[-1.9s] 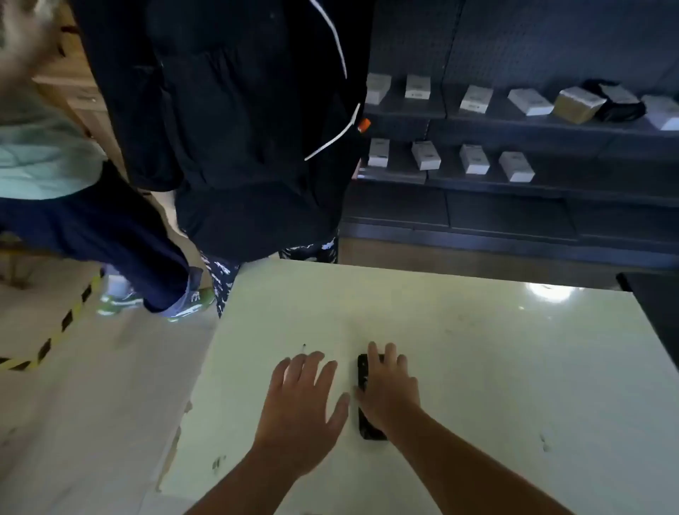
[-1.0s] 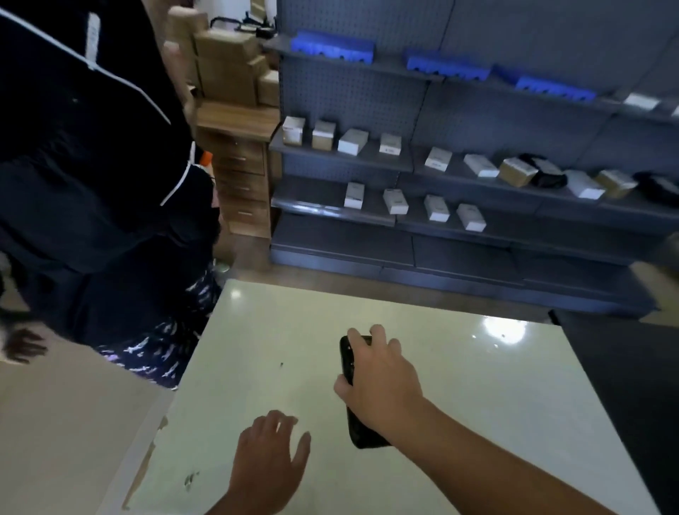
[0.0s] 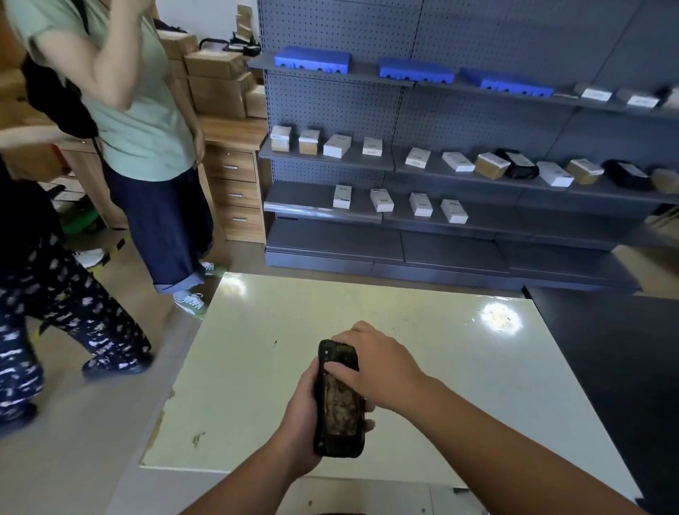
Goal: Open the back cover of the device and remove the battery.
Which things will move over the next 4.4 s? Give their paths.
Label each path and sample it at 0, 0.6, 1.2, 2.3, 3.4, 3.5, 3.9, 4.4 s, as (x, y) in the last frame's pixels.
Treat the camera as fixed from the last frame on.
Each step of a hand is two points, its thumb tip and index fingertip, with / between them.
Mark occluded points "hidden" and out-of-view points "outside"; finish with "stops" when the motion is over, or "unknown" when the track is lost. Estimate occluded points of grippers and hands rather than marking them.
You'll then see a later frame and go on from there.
black handheld scanner device: (339, 399) (339, 394) (353, 403) (371, 356) (328, 343) (331, 342) (329, 354) (316, 323)
mottled brown back cover: (342, 404) (339, 399) (349, 406) (358, 366) (329, 350) (329, 350) (330, 359) (340, 343)
left hand: (324, 357)/(363, 372) (321, 350)/(362, 364) (343, 357)/(380, 378) (353, 336)/(339, 302) (300, 305)/(336, 311) (302, 313)/(335, 309) (306, 329)/(320, 308) (298, 301)/(318, 295)
right hand: (326, 360)/(330, 342) (350, 360)/(338, 327) (368, 363)/(357, 343) (357, 350)/(352, 318) (328, 355)/(337, 315) (309, 350)/(331, 309) (310, 354)/(329, 327) (323, 346)/(345, 320)

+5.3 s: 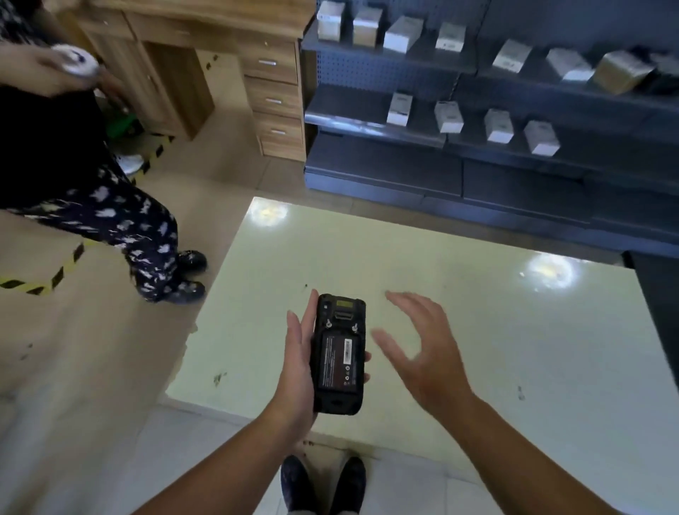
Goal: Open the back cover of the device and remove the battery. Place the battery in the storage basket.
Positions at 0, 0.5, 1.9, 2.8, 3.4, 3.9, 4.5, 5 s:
black handheld scanner device: (338, 355) (349, 370) (321, 348) stops
black rectangular battery: (338, 361) (347, 381) (416, 390) (561, 391) outside outside outside outside
left hand: (296, 312)/(319, 289) (301, 321)/(336, 299) (324, 326)/(303, 304) (500, 377)/(485, 356) outside outside outside outside
right hand: (377, 329)/(392, 296) (351, 406)/(355, 355) (395, 400)/(406, 369) (550, 399)/(569, 378) outside outside outside outside

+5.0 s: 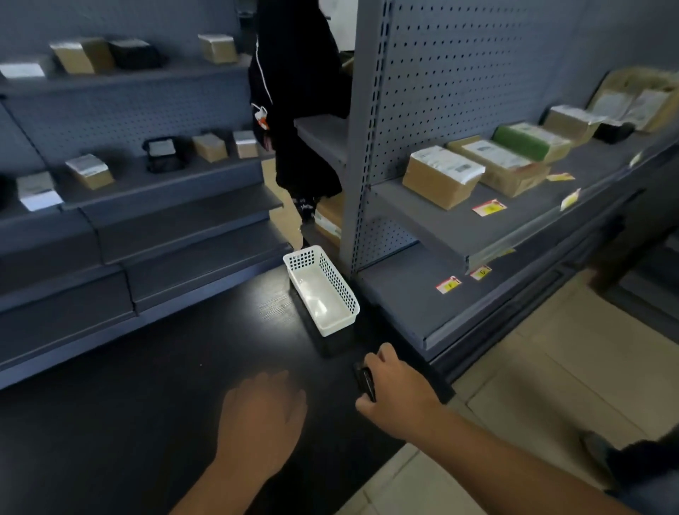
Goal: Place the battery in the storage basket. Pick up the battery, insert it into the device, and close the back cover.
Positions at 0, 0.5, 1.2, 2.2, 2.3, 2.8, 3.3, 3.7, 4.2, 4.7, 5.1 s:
black rectangular battery: (367, 382) (336, 311) (331, 314) (331, 314) (331, 314) hidden hidden hidden hidden hidden hidden
black rectangular battery: (365, 375) (365, 375) (365, 375) (226, 430) (156, 473) outside hidden hidden hidden hidden hidden
left hand: (303, 389)/(288, 366) (296, 355)/(280, 353) (252, 399)/(238, 398) outside outside unknown
right hand: (358, 394)/(368, 372) (333, 318)/(337, 303) (336, 352)/(328, 330) (220, 458)/(195, 431) (146, 507)/(116, 474) outside unknown

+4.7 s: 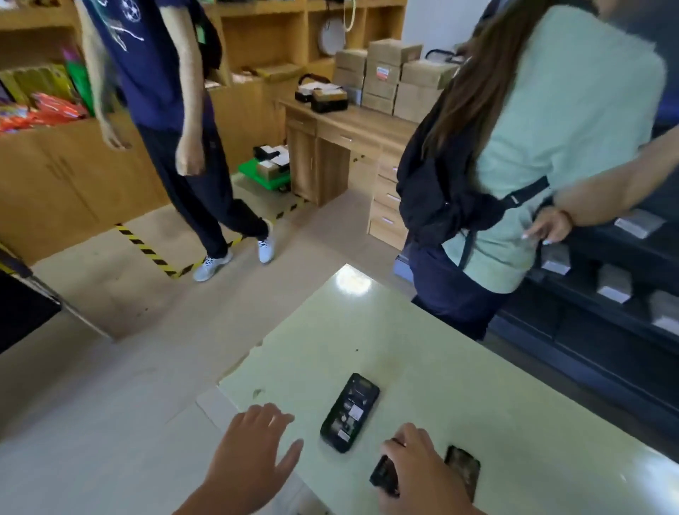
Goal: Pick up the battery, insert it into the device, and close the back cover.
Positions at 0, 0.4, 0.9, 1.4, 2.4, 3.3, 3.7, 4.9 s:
black handheld scanner device: (350, 412) (357, 404) (360, 425) (402, 397) (421, 398) (369, 389) (363, 391) (416, 390)
mottled brown back cover: (463, 470) (463, 470) (463, 470) hidden hidden (454, 475) (448, 453) (421, 392)
black rectangular battery: (387, 474) (385, 468) (400, 445) (394, 397) (424, 398) (370, 383) (362, 387) hidden
left hand: (297, 450)/(285, 439) (368, 415)/(341, 382) (380, 436)/(361, 406) (399, 343)/(438, 380) (413, 346)/(454, 400) (354, 344)/(397, 378) (348, 346)/(388, 376) (410, 323)/(457, 380)
right hand: (375, 471)/(379, 445) (372, 498)/(380, 485) (382, 475)/(388, 443) (376, 430)/(387, 391) (405, 422)/(457, 357) (440, 471)/(469, 458) (451, 437)/(448, 424) (409, 415)/(432, 361)

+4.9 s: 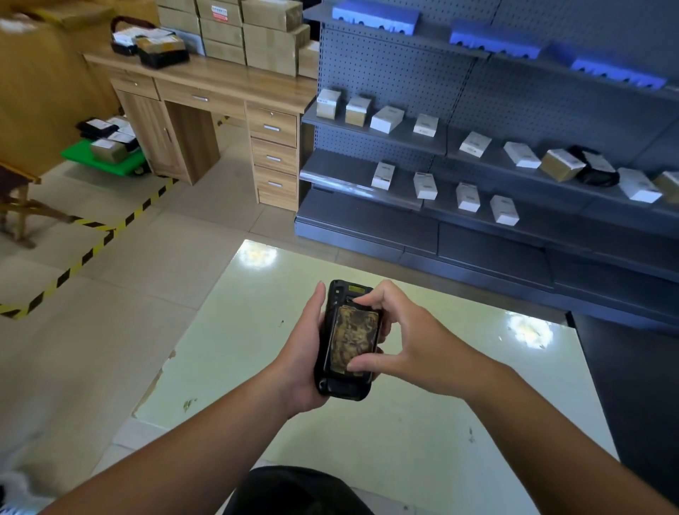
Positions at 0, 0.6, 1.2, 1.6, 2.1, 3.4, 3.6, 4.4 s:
black handheld scanner device: (348, 340) (359, 346) (370, 352) (367, 348) (357, 334) (360, 346) (363, 347) (368, 364)
mottled brown back cover: (353, 340) (365, 348) (379, 345) (377, 350) (360, 344) (359, 355) (362, 356) (371, 353)
left hand: (326, 281)/(380, 317) (336, 286)/(396, 327) (351, 284)/(411, 323) (364, 278)/(417, 328) (358, 297)/(382, 306) (345, 310)/(370, 318) (348, 312)/(372, 320) (346, 311)/(383, 326)
right hand: (349, 365)/(356, 309) (367, 370)/(372, 316) (386, 365)/(388, 313) (381, 369)/(383, 315) (380, 324)/(410, 267) (387, 322)/(367, 308) (393, 322)/(373, 308) (341, 345)/(364, 329)

